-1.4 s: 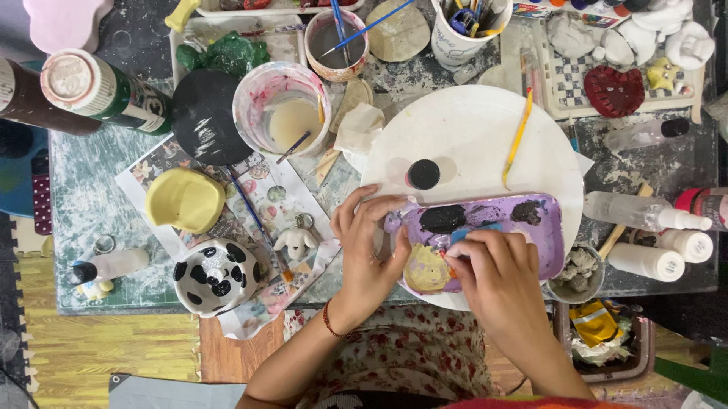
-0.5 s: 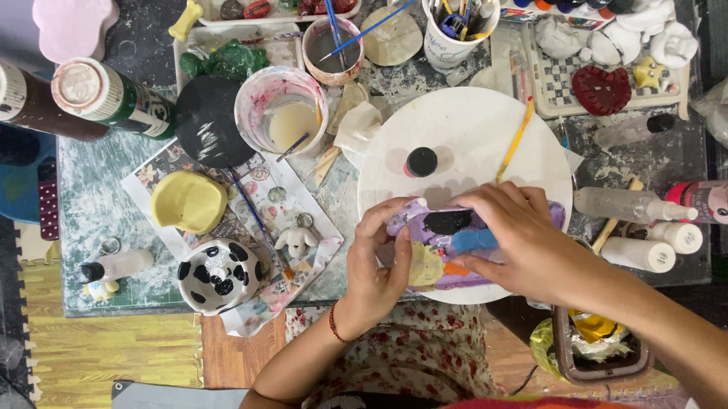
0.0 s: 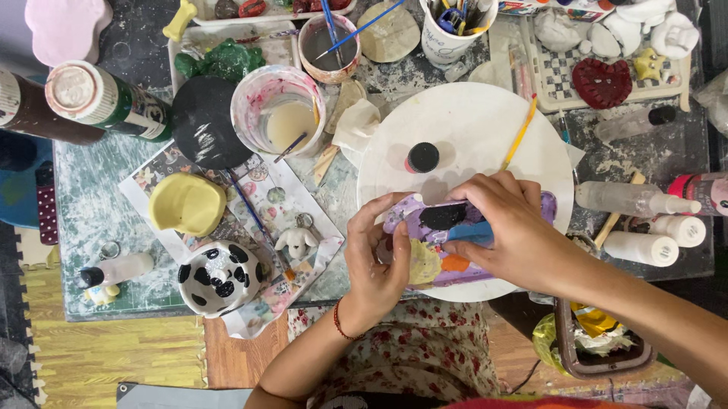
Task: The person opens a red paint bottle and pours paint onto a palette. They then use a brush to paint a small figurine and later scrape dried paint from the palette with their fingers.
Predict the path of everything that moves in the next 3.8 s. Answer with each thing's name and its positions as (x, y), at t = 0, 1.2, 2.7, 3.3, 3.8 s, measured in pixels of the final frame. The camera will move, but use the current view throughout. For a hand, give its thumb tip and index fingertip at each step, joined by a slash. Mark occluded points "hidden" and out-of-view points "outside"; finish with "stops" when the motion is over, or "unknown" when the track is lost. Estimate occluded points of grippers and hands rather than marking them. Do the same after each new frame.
purple paint palette tray: (471, 237) (471, 238) (466, 222) (473, 223) (490, 212)
left hand: (402, 227)/(386, 196) (400, 223)/(382, 196) (386, 230)/(384, 199) (409, 244)/(408, 215) (615, 336)/(633, 334)
right hand: (447, 254)/(448, 205) (445, 255)/(448, 207) (456, 256)/(469, 250) (472, 273)/(496, 259) (711, 368)/(723, 356)

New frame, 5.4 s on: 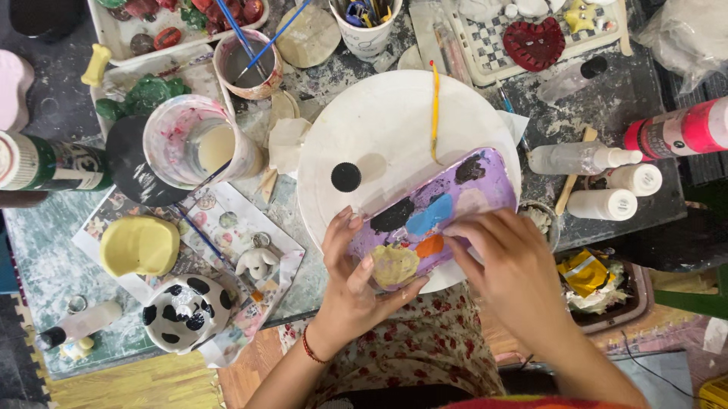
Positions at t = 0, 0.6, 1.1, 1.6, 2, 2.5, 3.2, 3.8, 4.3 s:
left hand: (421, 281)/(373, 258) (422, 278)/(368, 269) (412, 284)/(364, 291) (417, 283)/(355, 281) (416, 279)/(361, 274) (416, 280)/(365, 270) (418, 273)/(349, 275) (419, 270)/(353, 275) (420, 271)/(352, 269)
right hand: (451, 250)/(455, 232) (450, 250)/(451, 235) (450, 250)/(514, 147) (443, 240)/(475, 147) (439, 237)/(474, 153) (441, 240)/(476, 150) (439, 238)/(467, 161) (439, 241)/(465, 144) (436, 240)/(467, 140)

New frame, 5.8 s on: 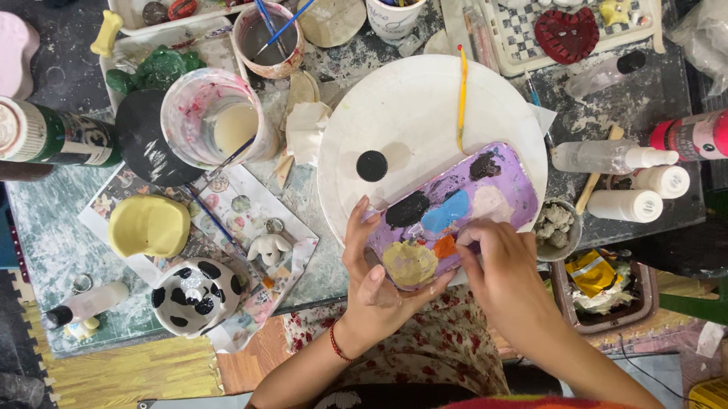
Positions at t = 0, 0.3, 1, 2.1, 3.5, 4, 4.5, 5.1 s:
dried yellow paint piece: (409, 264) (409, 264) (409, 264) (409, 264) (383, 261) (384, 260) (388, 261) (388, 249)
left hand: (445, 271)/(384, 268) (446, 273)/(385, 266) (446, 274)/(386, 262) (442, 278)/(385, 260) (439, 284)/(378, 264) stops
right hand: (460, 254)/(468, 240) (461, 255)/(473, 233) (460, 264)/(463, 253) (434, 266)/(437, 255) (423, 277)/(417, 258) (417, 279)/(408, 262) (416, 286)/(406, 247) (420, 267)/(418, 245)

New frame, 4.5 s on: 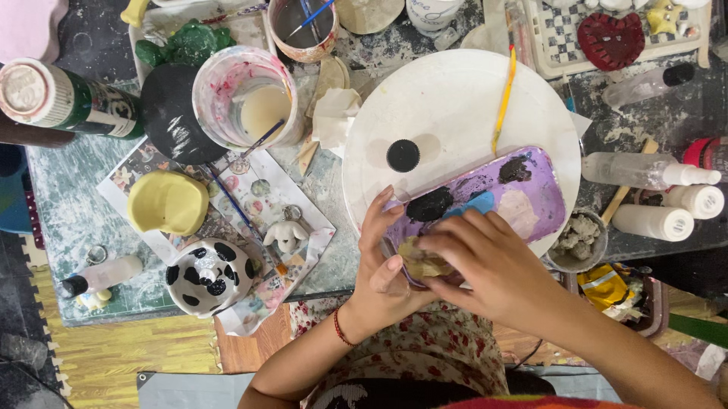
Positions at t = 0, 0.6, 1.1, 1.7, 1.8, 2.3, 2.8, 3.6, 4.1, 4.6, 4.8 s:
dried yellow paint piece: (422, 259) (423, 247) (422, 251) (424, 247) (423, 248) (433, 267) (436, 262) (444, 253) (443, 247) (442, 242) (440, 252)
right hand: (434, 286)/(429, 246) (440, 267)/(441, 245) (417, 263)/(426, 240) (434, 264)/(444, 250) (432, 265)/(445, 253) (457, 264)/(435, 250) (479, 277)/(451, 253) (452, 264)/(457, 228) (450, 256)/(454, 238) (441, 258)/(444, 229) (447, 259)/(441, 236)

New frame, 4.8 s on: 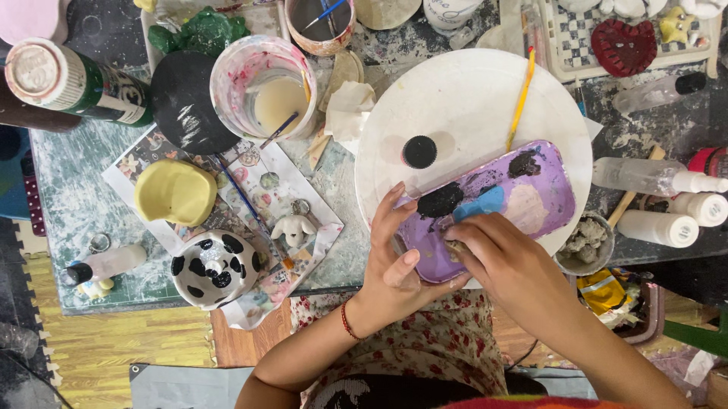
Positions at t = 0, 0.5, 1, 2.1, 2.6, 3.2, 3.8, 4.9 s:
purple paint palette tray: (483, 209) (484, 208) (484, 210) (453, 201) (453, 201) (470, 208) (475, 237) (455, 246)
dried orange paint piece: hidden hidden (475, 234) (619, 309) hidden hidden hidden hidden
dried yellow paint piece: (454, 250) (474, 245) (494, 240) hidden hidden hidden hidden hidden
left hand: (466, 273)/(419, 251) (465, 275)/(418, 252) (469, 273)/(417, 257) (572, 371)/(604, 345) (605, 335)/(654, 304) (488, 288)/(499, 259) (437, 303)/(470, 277) (419, 291)/(449, 273)
right hand: (461, 257)/(455, 234) (467, 251)/(461, 227) (493, 241)/(499, 219) (643, 326)/(648, 311) (677, 311)/(689, 304) (557, 231)/(577, 206) (581, 258)/(585, 215) (550, 288)/(540, 270)

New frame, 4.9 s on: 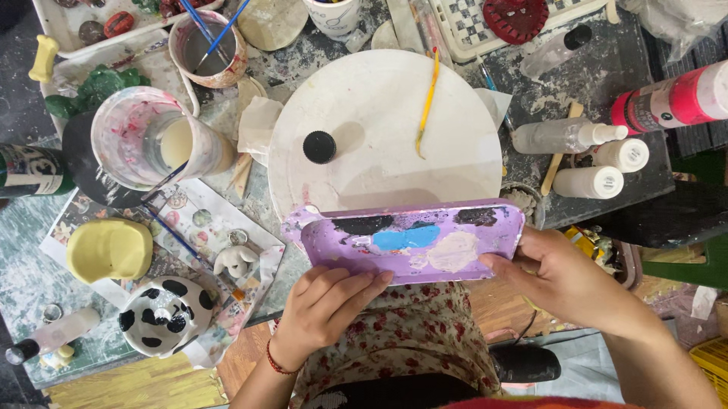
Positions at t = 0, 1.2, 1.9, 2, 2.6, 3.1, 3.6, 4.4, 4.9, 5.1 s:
purple paint palette tray: (409, 241) (410, 249) (403, 244) (403, 245) (400, 246) (399, 247) (403, 248) (403, 249) (394, 243) (387, 241)
left hand: (362, 296)/(383, 273) (364, 297)/(384, 275) (364, 291)/(377, 274) (361, 293)/(377, 273) (361, 293)/(374, 272) (356, 295)/(373, 274) (362, 296)/(374, 274) (358, 296)/(374, 275) (398, 298)/(379, 217) (407, 290)/(362, 212)
right hand: (489, 267)/(478, 251) (485, 276)/(469, 256) (482, 267)/(475, 242) (480, 267)/(476, 243) (476, 267)/(471, 241) (473, 267)/(466, 246) (478, 271)/(476, 261) (474, 269)/(467, 247) (459, 229)/(457, 203) (461, 216)/(474, 194)

